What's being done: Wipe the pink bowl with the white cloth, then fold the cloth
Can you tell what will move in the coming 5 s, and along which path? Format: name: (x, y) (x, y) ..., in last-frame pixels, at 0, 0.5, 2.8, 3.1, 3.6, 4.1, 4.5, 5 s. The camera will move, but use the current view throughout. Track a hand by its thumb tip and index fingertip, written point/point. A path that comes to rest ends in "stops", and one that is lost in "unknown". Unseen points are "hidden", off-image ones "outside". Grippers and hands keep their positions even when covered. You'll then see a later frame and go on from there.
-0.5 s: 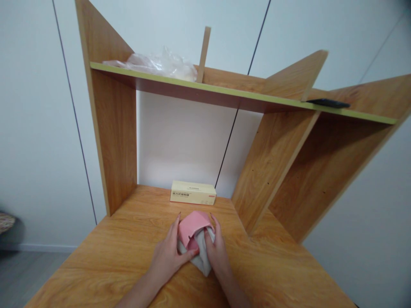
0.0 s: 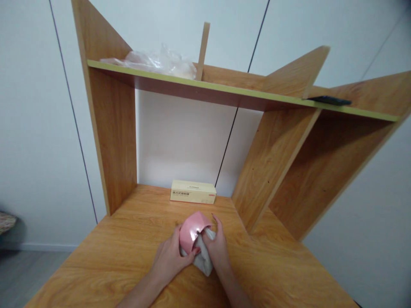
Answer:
left hand: (195, 249)/(184, 228) (194, 253)/(188, 228) (192, 251)/(188, 227) (195, 250)/(187, 222) (194, 247)/(187, 231) (195, 249)/(188, 227) (198, 252)/(184, 220) (197, 250)/(186, 230)

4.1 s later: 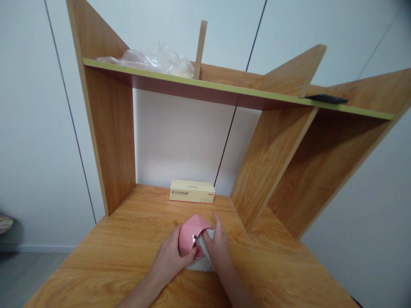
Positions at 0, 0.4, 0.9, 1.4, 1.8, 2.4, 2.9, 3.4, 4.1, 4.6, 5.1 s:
pink faceted bowl: (193, 234) (195, 231) (192, 230) (194, 235) (203, 225) (194, 236) (195, 232) (193, 229) (194, 235) (191, 231) (193, 233)
left hand: (194, 248)/(187, 227) (197, 251)/(183, 219) (196, 249)/(185, 229) (193, 252)/(187, 229) (196, 252)/(184, 220) (191, 253)/(189, 227) (195, 251)/(185, 220) (194, 249)/(185, 228) stops

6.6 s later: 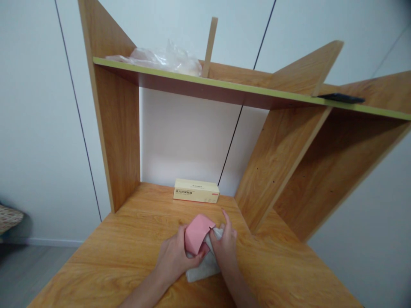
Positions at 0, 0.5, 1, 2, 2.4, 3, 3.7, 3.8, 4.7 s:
pink faceted bowl: (198, 234) (201, 225) (198, 233) (200, 228) (198, 235) stops
left hand: (202, 252)/(190, 229) (200, 249)/(188, 219) (195, 249)/(189, 224) (201, 252)/(193, 226) (201, 253)/(194, 230) stops

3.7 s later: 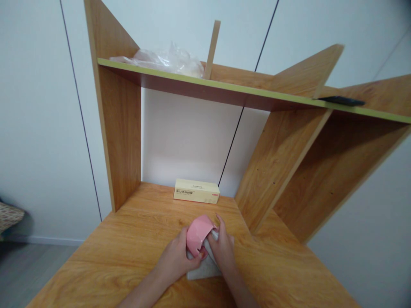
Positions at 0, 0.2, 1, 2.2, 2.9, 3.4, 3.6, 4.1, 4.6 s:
pink faceted bowl: (199, 235) (199, 235) (199, 236) (200, 236) (196, 228) (183, 219) (177, 217) (174, 213) (169, 209)
white cloth: (207, 264) (207, 264) (208, 264) (208, 264) (203, 261) (201, 257) (200, 255) (189, 253) (180, 233)
left hand: (200, 254)/(195, 231) (199, 254)/(195, 231) (198, 255)/(196, 231) (197, 255)/(193, 228) (199, 244)/(189, 225) (184, 223)/(177, 227) (178, 217)/(176, 225) (173, 215)/(173, 224) (166, 214)/(167, 226)

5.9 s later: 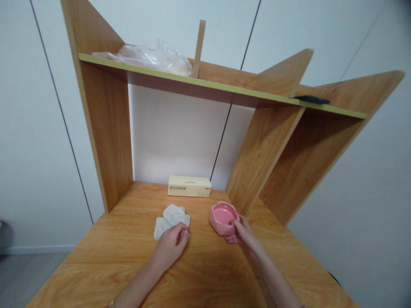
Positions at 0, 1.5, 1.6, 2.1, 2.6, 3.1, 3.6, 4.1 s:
white cloth: (171, 221) (187, 223) (191, 224) (205, 251) (206, 252) (196, 242) (189, 238) (186, 244)
left hand: (187, 232)/(188, 239) (170, 229)/(174, 231) (173, 232)/(179, 234) (192, 267)/(206, 262) (194, 263)/(205, 263) (186, 253)/(195, 255) (160, 219)/(163, 223) (172, 233)/(178, 234)
right hand: (229, 221)/(234, 216) (197, 221)/(195, 217) (204, 225)/(205, 223) (246, 268)/(245, 276) (240, 265)/(246, 259) (206, 228)/(206, 220) (168, 231)/(167, 223) (197, 246)/(193, 237)

